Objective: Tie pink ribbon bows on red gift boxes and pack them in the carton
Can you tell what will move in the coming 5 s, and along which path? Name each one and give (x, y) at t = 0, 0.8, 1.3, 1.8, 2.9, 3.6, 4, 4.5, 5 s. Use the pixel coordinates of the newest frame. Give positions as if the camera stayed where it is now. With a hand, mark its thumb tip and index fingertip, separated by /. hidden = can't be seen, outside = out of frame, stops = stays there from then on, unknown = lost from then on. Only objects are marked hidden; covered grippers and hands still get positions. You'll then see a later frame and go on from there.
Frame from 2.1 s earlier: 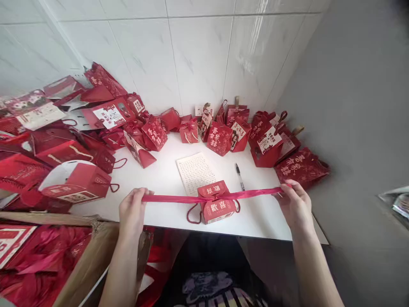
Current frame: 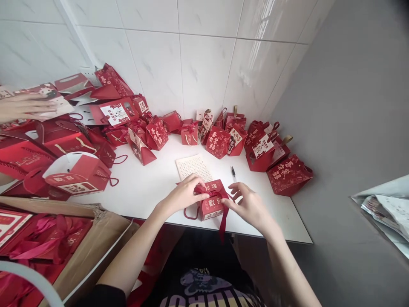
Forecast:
pink satin ribbon: (217, 197) (211, 198) (211, 198) (213, 197) (213, 197) (213, 198) (214, 197) (209, 193) (210, 193)
left hand: (208, 195)/(205, 190) (193, 199)/(190, 207) (189, 206)/(191, 203) (199, 200)/(196, 203) (200, 197)/(197, 201) (199, 198)/(189, 206) (198, 197)/(188, 205) (201, 190)/(200, 195) (201, 193)/(205, 197)
right hand: (223, 198)/(228, 191) (229, 193)/(232, 203) (230, 196)/(229, 204) (227, 193)/(231, 203) (228, 197)/(230, 205) (229, 196)/(233, 205) (233, 198)/(237, 209) (217, 193)/(210, 193) (216, 192)/(209, 192)

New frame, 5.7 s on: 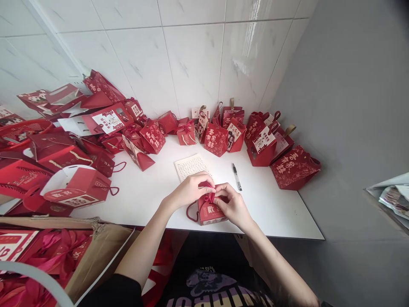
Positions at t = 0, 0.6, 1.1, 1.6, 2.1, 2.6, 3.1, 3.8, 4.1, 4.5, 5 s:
left hand: (212, 188)/(212, 190) (207, 199)/(209, 198) (212, 187)/(214, 189) (209, 204)/(211, 203) (208, 197)/(208, 199) (209, 192)/(209, 199) (208, 192)/(209, 197) (200, 203)/(202, 204) (201, 207)/(201, 210) (209, 203)/(205, 208) (209, 204)/(208, 203)
right hand: (213, 198)/(215, 193) (213, 198)/(217, 198) (214, 198)/(217, 200) (212, 200)/(217, 201) (216, 196)/(217, 198) (217, 195)/(216, 198) (216, 205)/(214, 202) (233, 205)/(222, 204) (229, 203)/(223, 195) (224, 196)/(222, 196) (211, 173)/(211, 172)

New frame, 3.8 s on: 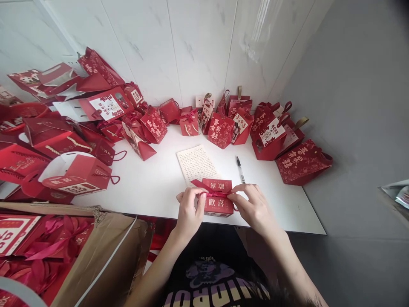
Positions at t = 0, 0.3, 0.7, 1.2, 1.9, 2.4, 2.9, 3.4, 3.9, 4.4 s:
left hand: (203, 194)/(206, 196) (204, 198)/(204, 202) (213, 195)/(208, 200) (213, 196)/(212, 195) (212, 196)/(210, 194) (207, 194)/(201, 204) (207, 192)/(202, 203) (205, 192)/(202, 202) (207, 193)/(199, 202) (205, 193)/(198, 202)
right hand: (237, 198)/(226, 197) (233, 196)/(227, 187) (228, 189)/(226, 189) (215, 165)/(214, 164) (222, 170)/(222, 169) (222, 200)/(227, 204) (220, 197)/(229, 206) (229, 193)/(236, 200) (225, 196)/(233, 204) (231, 189)/(236, 199)

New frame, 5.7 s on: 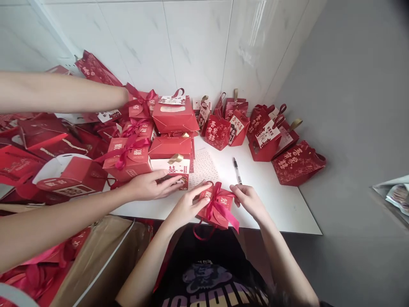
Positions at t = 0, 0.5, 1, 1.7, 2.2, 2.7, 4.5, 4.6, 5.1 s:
red gift box with cord handles: (215, 207) (223, 201) (226, 200) stops
pink satin ribbon: (215, 203) (224, 199) (226, 200) (224, 197) stops
red gift box with cartoon couple and gold loop: (171, 162) (171, 162) (171, 162) (165, 172) (147, 177) stops
red patterned gift box with gold loop: hidden (178, 142) (178, 142) (178, 142) (177, 154) (167, 151) (159, 145) stops
left hand: (209, 198)/(212, 184) (218, 185)/(227, 189) (225, 195)/(227, 196) (198, 185)/(194, 169) (198, 177)/(197, 165) (197, 172)/(190, 159) (197, 142)/(198, 137) (199, 149)/(201, 145) (193, 165)/(197, 164)
right hand: (230, 183)/(238, 200) (237, 213)/(243, 217) (239, 221)/(243, 225) (219, 169)/(217, 169) (194, 164)/(190, 153) (191, 166)/(182, 157) (204, 175)/(206, 157) (205, 176)/(206, 158) (177, 115)/(188, 115)

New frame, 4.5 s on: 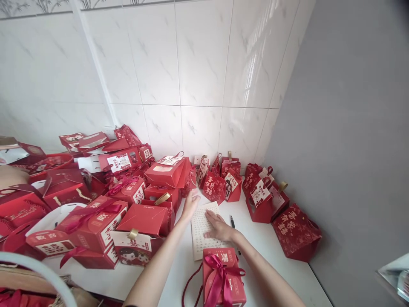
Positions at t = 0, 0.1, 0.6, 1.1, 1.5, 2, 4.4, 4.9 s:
red gift box with white tag and red loop: (168, 172) (168, 172) (168, 172) (164, 177) (187, 179) (192, 165) (180, 163) (180, 163)
left hand: (197, 197)/(197, 191) (198, 204)/(200, 200) (190, 222)/(194, 222) (191, 224)/(195, 224) (193, 227)/(197, 226) (193, 227)/(197, 225) (191, 223)/(195, 224) (192, 223)/(196, 223)
right hand: (201, 236)/(205, 213) (201, 237)/(205, 214) (181, 174)/(191, 172) (172, 171)/(176, 174) (196, 175)/(193, 176) (199, 162)/(195, 161) unknown

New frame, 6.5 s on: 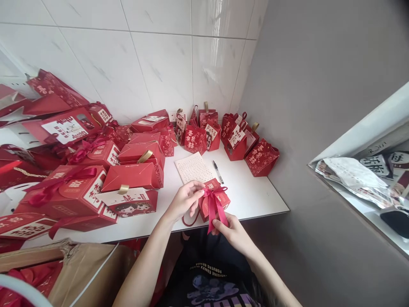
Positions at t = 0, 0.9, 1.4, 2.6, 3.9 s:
pink satin ribbon: (212, 195) (211, 198) (213, 201) stops
left hand: (206, 191)/(204, 189) (206, 196)/(206, 190) (207, 193)/(204, 195) (198, 195)/(199, 190) (207, 196)/(207, 198)
right hand: (212, 218)/(213, 227) (218, 202)/(218, 192) (212, 209)/(212, 184) (207, 212)/(213, 186) (212, 218)/(212, 222)

